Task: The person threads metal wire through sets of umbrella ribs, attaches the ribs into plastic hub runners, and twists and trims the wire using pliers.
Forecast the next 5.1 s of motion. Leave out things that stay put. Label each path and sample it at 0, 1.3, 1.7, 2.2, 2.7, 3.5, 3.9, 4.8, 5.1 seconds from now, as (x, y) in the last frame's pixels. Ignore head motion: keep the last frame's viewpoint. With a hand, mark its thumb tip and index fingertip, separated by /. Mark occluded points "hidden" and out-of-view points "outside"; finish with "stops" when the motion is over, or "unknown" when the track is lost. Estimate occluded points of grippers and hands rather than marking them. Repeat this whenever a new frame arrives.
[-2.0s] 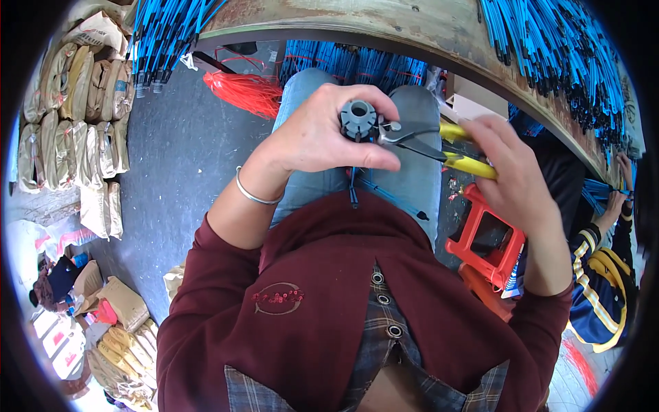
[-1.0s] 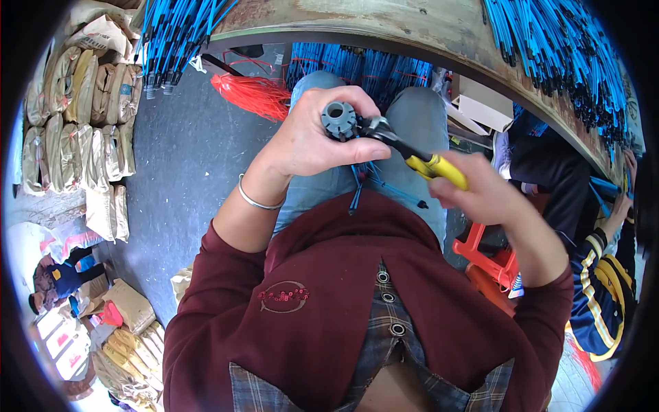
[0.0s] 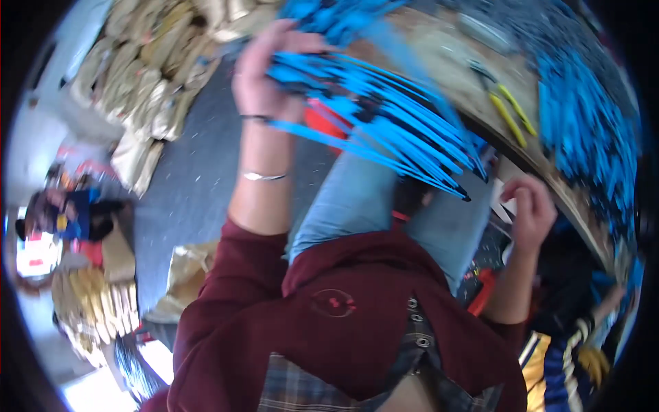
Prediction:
blue umbrella rib assembly: (371, 111) (457, 238) (456, 230) (457, 213) (459, 207) (453, 195) (461, 168) (418, 200) (425, 211)
left hand: (274, 36)/(293, 32) (427, 225)/(441, 216) (434, 195)/(433, 189) (445, 189)/(436, 187) (443, 193)/(436, 192) (443, 191)/(445, 179) (456, 194)/(464, 161) (420, 205)/(429, 187) (427, 214)/(435, 199)
right hand: (517, 190)/(512, 177) (461, 250)/(461, 216) (460, 243)/(464, 217) (465, 203)/(478, 194) (469, 192)/(482, 188) (466, 181)/(477, 177) (476, 160)/(483, 155) (421, 220)/(429, 185) (425, 221)/(422, 213)

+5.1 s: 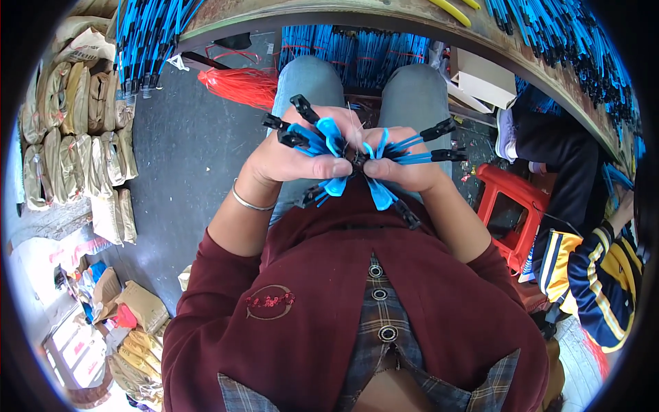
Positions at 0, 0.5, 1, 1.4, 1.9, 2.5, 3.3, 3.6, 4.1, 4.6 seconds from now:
blue umbrella rib assembly: (352, 160) (357, 150) (346, 159) (349, 139) (398, 107) (375, 107) (341, 149) (319, 144) (322, 141) (327, 138)
gray plastic hub runner: hidden hidden hidden hidden hidden hidden outside (305, 99) (321, 108) (332, 109)
left hand: (349, 168)/(354, 143) (357, 156)/(364, 139) (341, 165)/(344, 143) (354, 142)/(342, 127) (376, 102)/(393, 50) unknown
right hand: (362, 167)/(357, 157) (363, 144)/(354, 141) (358, 185)/(360, 144) (356, 152)/(365, 133) (400, 120)/(396, 93) (380, 121)/(388, 105) (356, 164)/(366, 144) (345, 157)/(338, 131) (338, 154)/(338, 129) (340, 147)/(345, 123)

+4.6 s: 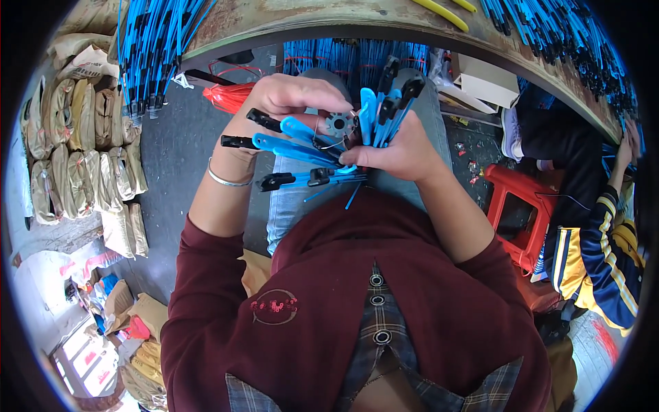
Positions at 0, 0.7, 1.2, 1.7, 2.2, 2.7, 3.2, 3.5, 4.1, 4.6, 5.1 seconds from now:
blue umbrella rib assembly: (335, 152) (337, 145) (346, 131) (371, 159) (387, 162) (385, 169) (385, 166) (386, 175) (377, 135) (350, 143) (347, 145)
gray plastic hub runner: (339, 125) (335, 118) (347, 113) (370, 144) (389, 140) (385, 157) (383, 151) (385, 166) (380, 118) (352, 137) (346, 139)
left hand: (323, 130)/(349, 105) (238, 143)/(328, 105) (350, 137)/(340, 105) (366, 168)/(368, 136) (387, 158)/(385, 133) (372, 164)/(390, 123) (374, 162)/(386, 125) (376, 184)/(388, 142) (351, 122)/(347, 74) (360, 159)/(348, 120) (363, 158)/(348, 130)
right hand: (348, 160)/(351, 137) (341, 151)/(355, 108) (348, 145)/(362, 109) (392, 151)/(384, 152) (395, 169)/(399, 147) (390, 180)/(377, 141) (399, 178)/(385, 146) (399, 193)/(386, 158) (374, 148)/(370, 102) (355, 161)/(369, 112) (367, 161)/(367, 130)

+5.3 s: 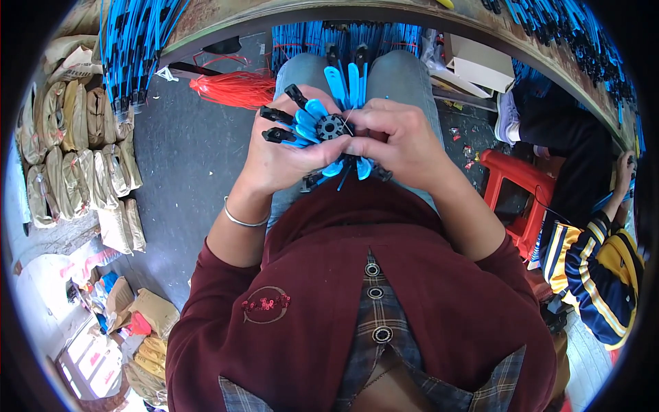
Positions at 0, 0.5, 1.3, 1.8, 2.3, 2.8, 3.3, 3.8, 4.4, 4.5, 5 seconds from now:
yellow-handled pliers: (445, 3) (445, 3) (445, 3) (445, 3) outside (444, 142) (429, 132) (418, 144) (417, 150) (412, 170) (418, 156)
blue umbrella rib assembly: (332, 132) (340, 117) (362, 109) (375, 113) (360, 123) (350, 113) (355, 124) (358, 123) (354, 123) stops
gray plastic hub runner: (329, 128) (339, 108) (360, 103) (365, 115) (351, 121) (343, 113) (350, 122) (351, 122) (347, 124) (350, 131) (347, 126)
left hand: (345, 141)/(332, 113) (356, 124)/(338, 87) (373, 118)/(358, 81) (375, 130)/(367, 99) (365, 139)/(363, 115) (368, 132)/(358, 107) (374, 152)/(365, 116) (375, 144)/(366, 113) (368, 156)/(371, 120) (366, 163)/(372, 129) (364, 156)/(368, 122)
right hand: (352, 143)/(347, 117) (364, 131)/(354, 107) (395, 112)/(386, 102) (392, 114)/(392, 123) outside (433, 152)/(437, 93) (455, 127)/(436, 113) (453, 167)/(431, 130) (438, 179)/(424, 126) (441, 210)/(415, 168) (436, 184)/(424, 150)

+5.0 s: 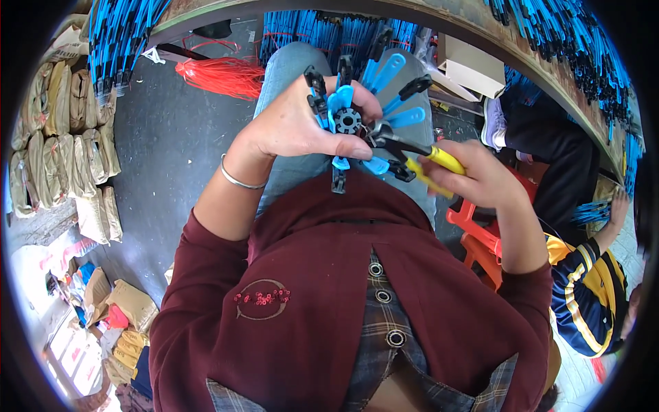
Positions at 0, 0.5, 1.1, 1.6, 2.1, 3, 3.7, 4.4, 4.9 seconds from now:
yellow-handled pliers: (416, 158) (412, 151) (410, 151) (405, 146) (412, 147) (493, 71) outside outside outside
blue umbrella rib assembly: (353, 122) (353, 117) (349, 119) (341, 115) (347, 117) (313, 64) outside outside outside
gray plastic hub runner: (347, 121) (347, 110) (346, 116) (336, 112) (342, 113) (328, 51) hidden hidden hidden
left hand: (362, 153)/(369, 118) (365, 146)/(365, 110) (361, 154)/(362, 118) (365, 141)/(359, 110) (366, 147)/(360, 115) (340, 69)/(331, 45) unknown
right hand: (430, 187)/(420, 151) (430, 184)/(411, 129) (431, 178)/(413, 142) (421, 174)/(412, 150) (435, 173)/(423, 147) (492, 105)/(491, 67) (448, 8)/outside outside unknown

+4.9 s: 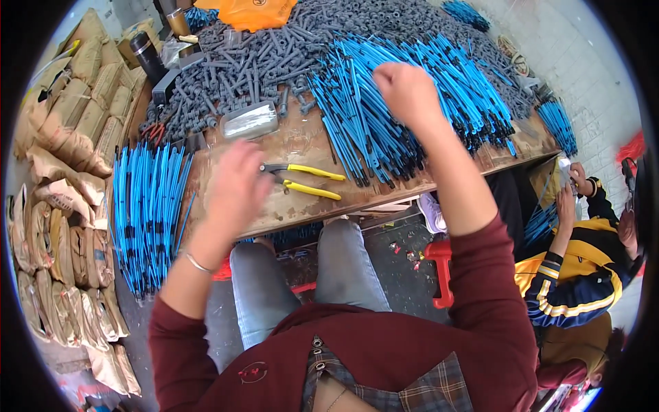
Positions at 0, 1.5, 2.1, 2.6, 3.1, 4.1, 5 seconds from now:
small bunch of loose blue ribs: hidden (256, 109) (244, 169) (242, 217) (249, 211) hidden (247, 207)
left hand: (266, 182)/(263, 156) (241, 171)/(239, 164) (232, 175)/(236, 161) (237, 226)/(238, 212) (235, 189)/(236, 182) unknown
right hand: (378, 79)/(380, 81) (270, 122)/(273, 113) (252, 191)/(272, 185) (352, 59)/(356, 56) (336, 87)/(342, 88) (305, 113)/(314, 112) (287, 182)/(290, 174)

